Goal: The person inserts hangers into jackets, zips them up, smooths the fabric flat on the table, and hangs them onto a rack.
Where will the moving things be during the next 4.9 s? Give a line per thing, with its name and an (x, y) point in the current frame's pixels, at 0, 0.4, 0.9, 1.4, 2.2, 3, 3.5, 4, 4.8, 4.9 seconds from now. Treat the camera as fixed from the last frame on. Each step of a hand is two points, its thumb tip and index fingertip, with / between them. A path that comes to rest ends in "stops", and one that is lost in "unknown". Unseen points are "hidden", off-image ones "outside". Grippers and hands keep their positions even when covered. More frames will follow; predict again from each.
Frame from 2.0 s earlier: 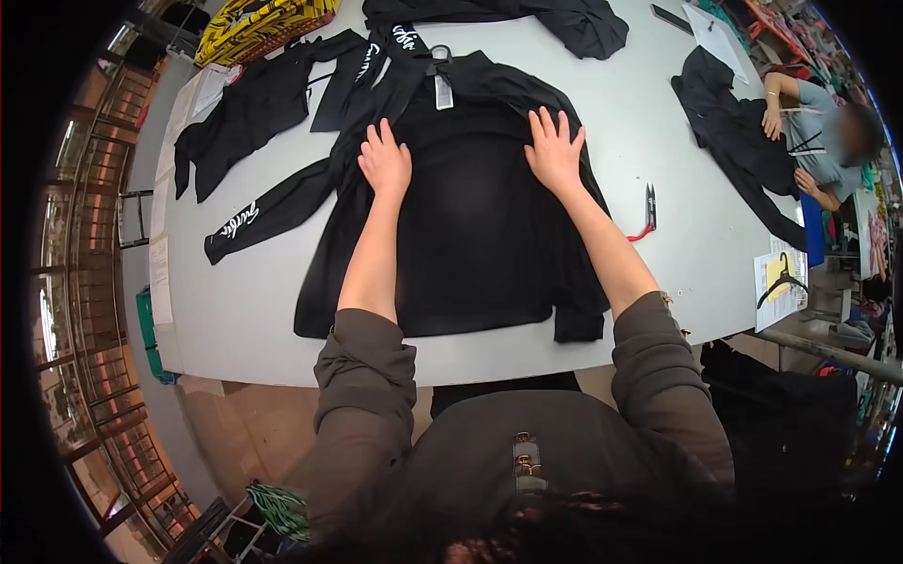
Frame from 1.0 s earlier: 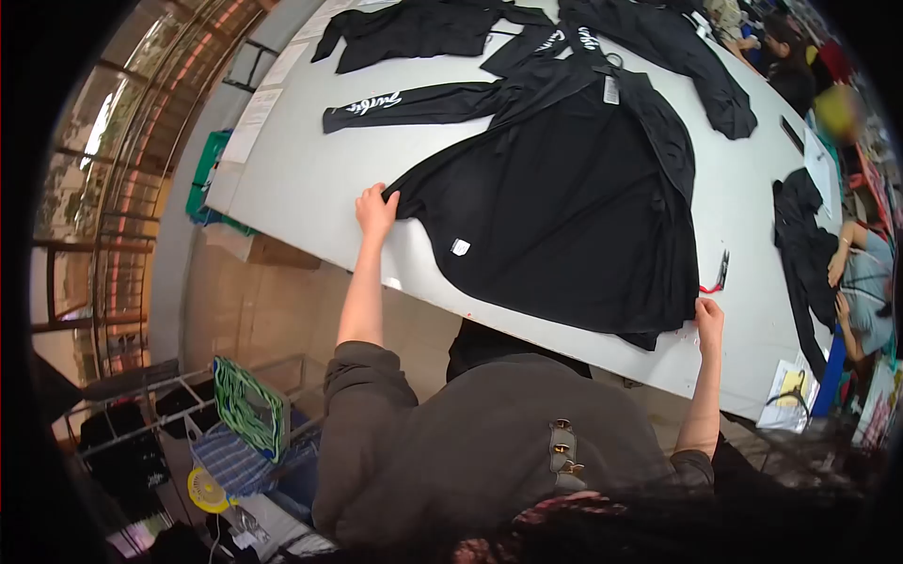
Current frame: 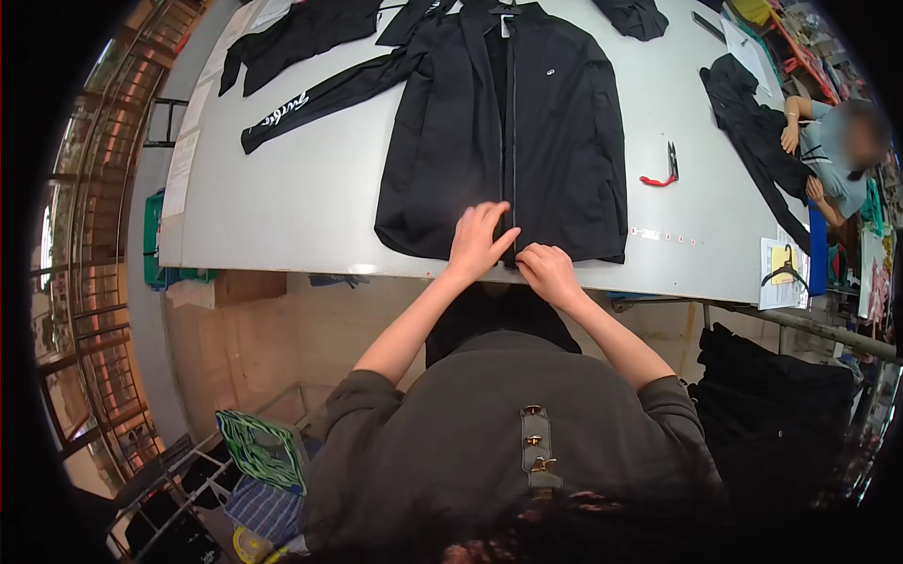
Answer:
black zip jacket on a hanger: (505, 134) (513, 167) (510, 166) (510, 160) (524, 152) (551, 151) (513, 185) (512, 184) (511, 170) (513, 168)
left hand: (514, 229)/(506, 207) (525, 243)/(512, 224) (502, 284)/(497, 298) (515, 273)/(508, 292) (519, 273)/(505, 288) (525, 296)/(509, 301) (485, 335)/(477, 339) (518, 276)/(516, 276) (441, 142)/(440, 137) (462, 117)/(462, 108)
right hand: (521, 264)/(523, 261) (529, 323)/(526, 317) (532, 291)/(531, 298) (533, 285)/(526, 294) (537, 273)/(535, 283) (527, 290)/(529, 309) (515, 128)/(513, 137) (546, 72)/(553, 66) (530, 115)/(532, 91) (515, 106)/(510, 86)

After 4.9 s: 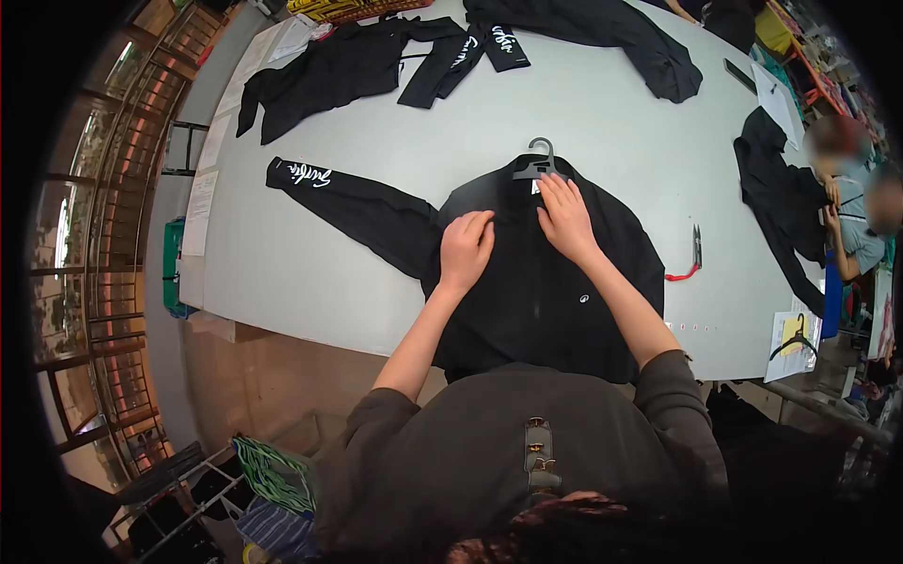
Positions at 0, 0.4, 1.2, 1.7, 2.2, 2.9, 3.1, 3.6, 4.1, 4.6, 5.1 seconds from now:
black zip jacket on a hanger: (539, 282) (542, 271) (547, 270) (543, 276) (529, 223) (521, 225) (470, 207) (479, 201) (473, 195) stops
left hand: (490, 225)/(490, 215) (531, 197)/(533, 182) (546, 193)/(538, 194) (473, 264)/(469, 239) (511, 262)/(512, 240) (442, 265)/(430, 242) (356, 215)/(340, 199) (387, 249)/(371, 236) (368, 287)/(347, 279) (359, 310)/(352, 312) (578, 214)/(579, 202)
right hand: (545, 206)/(541, 184) (546, 201)/(551, 193) (562, 203)/(563, 200) (578, 291)/(578, 264) (555, 232)/(557, 200) (657, 341)/(663, 339) (725, 330)/(730, 326) (739, 310)/(746, 302) (720, 360)/(723, 361) (718, 350)/(721, 351) (727, 356)/(726, 367)

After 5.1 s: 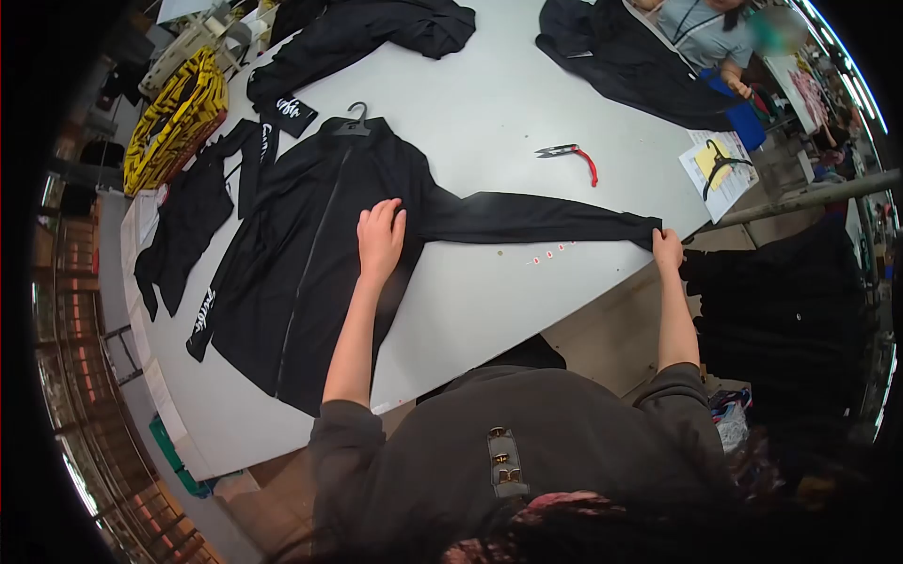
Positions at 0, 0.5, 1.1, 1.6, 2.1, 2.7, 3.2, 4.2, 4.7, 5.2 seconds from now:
black zip jacket on a hanger: (319, 261) (341, 241) (351, 273) (337, 274) (352, 281) (363, 276) (341, 286) stops
left hand: (400, 213)/(396, 202) (386, 141)/(370, 130) (331, 430)/(319, 432) (339, 417)/(341, 419) (205, 296)/(202, 300) (499, 299)/(502, 275) (486, 325)/(484, 312) outside outside (352, 307)/(349, 300)
right hand: (654, 227)/(662, 236) (671, 230)/(670, 231) (652, 218)/(662, 226) (661, 217)/(667, 224) (708, 202)/(703, 197) (626, 185)/(629, 198) (345, 319)/(318, 282) unknown

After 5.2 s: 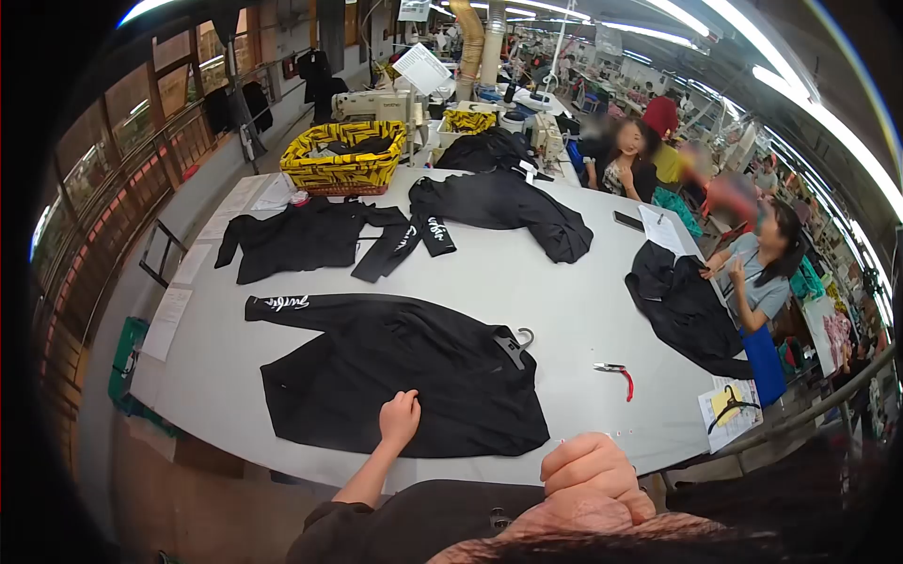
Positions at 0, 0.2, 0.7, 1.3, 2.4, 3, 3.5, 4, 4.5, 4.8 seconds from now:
right hand: (585, 519)/(620, 517) (564, 520)/(549, 518) (565, 512)/(557, 510) (553, 483)/(553, 436) (476, 463)/(460, 457) (582, 525)/(618, 472) (577, 525)/(609, 485) (576, 526)/(607, 496) (586, 531)/(615, 511) (609, 546)/(656, 521)

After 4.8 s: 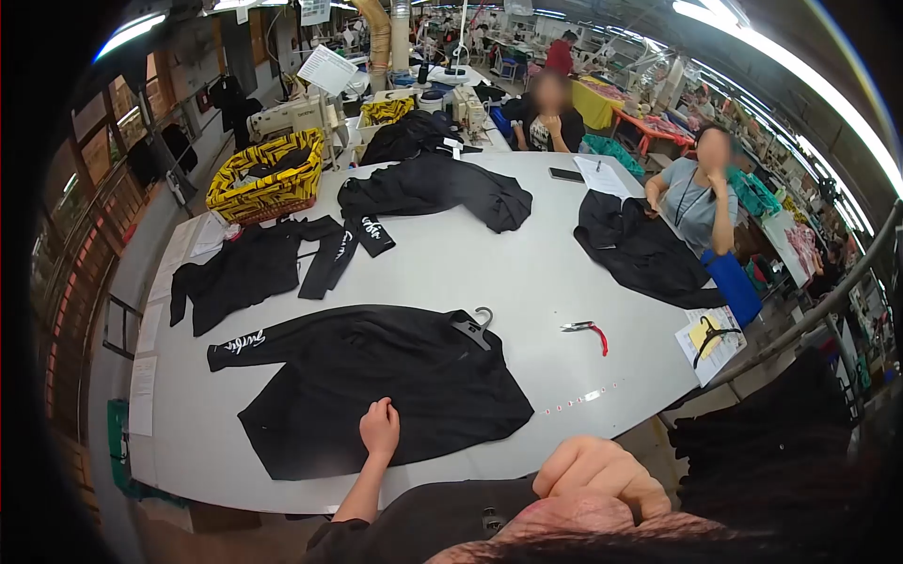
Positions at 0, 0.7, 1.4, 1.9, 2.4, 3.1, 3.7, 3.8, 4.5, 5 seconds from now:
left hand: (390, 406)/(389, 401) (389, 407)/(388, 402) (390, 407)/(388, 402) (391, 406)/(389, 401) (411, 399)/(410, 395) (424, 394)/(422, 390) stops
right hand: (605, 540)/(643, 523) (595, 563)/outside (470, 398)/(463, 392) (467, 396)/(468, 396) (493, 401)/(493, 400) unknown

